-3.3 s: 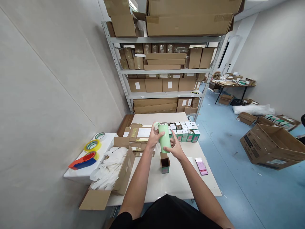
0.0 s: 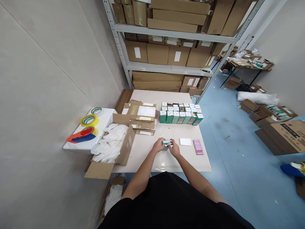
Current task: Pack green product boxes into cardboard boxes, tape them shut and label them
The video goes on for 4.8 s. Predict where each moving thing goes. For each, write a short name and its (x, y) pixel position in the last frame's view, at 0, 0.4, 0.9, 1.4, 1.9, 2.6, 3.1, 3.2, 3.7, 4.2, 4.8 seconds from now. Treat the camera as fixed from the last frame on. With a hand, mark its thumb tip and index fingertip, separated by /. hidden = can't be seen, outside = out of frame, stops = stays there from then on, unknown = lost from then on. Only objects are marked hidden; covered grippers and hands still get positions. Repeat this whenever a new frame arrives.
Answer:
small green and white product box: (166, 144) (166, 146) (165, 145) (152, 138) (147, 138) stops
orange and blue tape dispenser: (81, 135) (81, 135) (81, 135) (81, 135) (81, 135) (81, 135) (81, 135) (81, 135) (86, 138) (96, 131) (167, 133)
left hand: (165, 146)/(166, 141) (164, 147)/(166, 143) (164, 149)/(166, 142) (150, 142)/(151, 134) (146, 146)/(146, 135) (151, 133)/(152, 133) (104, 143)/(109, 140) (90, 148)/(96, 142) (51, 163)/(63, 156) (62, 154)/(64, 146) (138, 128)/(144, 123)
right hand: (169, 145)/(169, 140) (169, 147)/(168, 143) (170, 151)/(169, 143) (155, 143)/(154, 135) (150, 148)/(149, 138) (161, 140)/(160, 132) (119, 141)/(118, 132) (110, 142)/(107, 133) (89, 141)/(88, 138) (99, 136)/(99, 134) (167, 138)/(167, 137)

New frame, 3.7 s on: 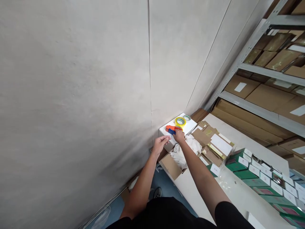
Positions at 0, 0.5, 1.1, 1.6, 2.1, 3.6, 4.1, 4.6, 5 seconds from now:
orange and blue tape dispenser: (173, 130) (186, 132) (256, 193) outside hidden outside stops
brown cardboard box with large white label: (217, 142) (217, 142) (217, 142) (217, 142) (217, 142) (215, 138) (213, 139) (223, 135) (231, 136)
left hand: (169, 138)/(170, 136) (178, 137)/(178, 132) (246, 167)/(247, 164) (280, 199)/(280, 197) (276, 201)/(271, 195) (208, 132)/(207, 131) (206, 132)/(205, 131) (214, 127)/(215, 125) (214, 127)/(213, 125)
right hand: (174, 134)/(174, 131) (187, 137)/(187, 136) (254, 199)/(254, 197) outside unknown

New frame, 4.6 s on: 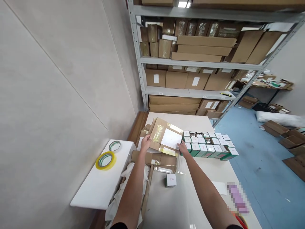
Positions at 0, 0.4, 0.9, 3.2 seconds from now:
brown cardboard box with large white label: (165, 137) (169, 137) (172, 136) (198, 203)
left hand: (152, 138)/(152, 136) (149, 142)/(148, 139) (147, 139)/(148, 138) (188, 209)/(182, 194)
right hand: (177, 143)/(179, 140) (186, 144)/(186, 139) (192, 144)/(193, 140) (217, 215)/(214, 201)

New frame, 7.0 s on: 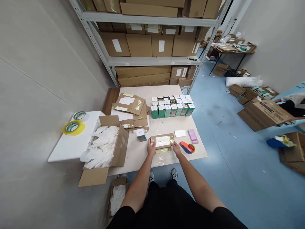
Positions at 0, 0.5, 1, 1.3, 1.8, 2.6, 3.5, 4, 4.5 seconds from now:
orange and blue tape dispenser: (187, 148) (187, 148) (187, 148) (186, 146) (185, 147) (175, 141) (174, 144) (173, 143) (176, 146)
brown cardboard box with large white label: (163, 143) (166, 150) (164, 147) (164, 147) (164, 148) (165, 149) (167, 152) stops
left hand: (155, 142)/(151, 137) (158, 147)/(154, 144) (157, 142)/(152, 141) (158, 142)/(153, 142) (158, 144)/(153, 142) (160, 144)/(155, 142) (176, 145)/(171, 139) (174, 142)/(170, 139) (173, 142)/(172, 142)

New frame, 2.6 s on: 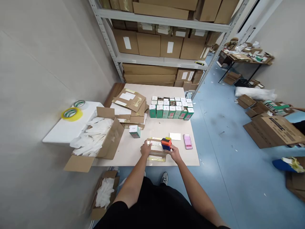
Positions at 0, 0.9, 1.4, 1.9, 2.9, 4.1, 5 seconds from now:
orange and blue tape dispenser: (166, 144) (164, 146) (164, 145) (165, 148) (160, 145) (158, 145) (162, 145)
left hand: (151, 143)/(147, 141) (165, 147)/(162, 140) (162, 144)/(160, 140) (161, 144)/(161, 143) (146, 141)/(144, 141) (147, 146)/(144, 143) (150, 152)/(152, 140)

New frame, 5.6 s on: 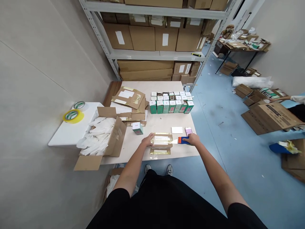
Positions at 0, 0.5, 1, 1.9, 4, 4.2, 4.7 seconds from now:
orange and blue tape dispenser: (184, 140) (178, 140) (182, 138) (189, 146) stops
brown cardboard box with large white label: (161, 143) (161, 143) (162, 142) (162, 142) (164, 139) (164, 137) (165, 140)
left hand: (154, 146)/(155, 135) (153, 147)/(155, 134) (153, 147)/(155, 134) (153, 147)/(154, 134) (153, 151)/(151, 142) (152, 144)/(150, 136) (163, 144)/(163, 138)
right hand: (184, 139)/(189, 140) (176, 139)/(179, 139) (173, 140)/(175, 138) (182, 145)/(183, 143) (178, 139)/(175, 142) (176, 138)/(174, 137) (170, 147)/(170, 141)

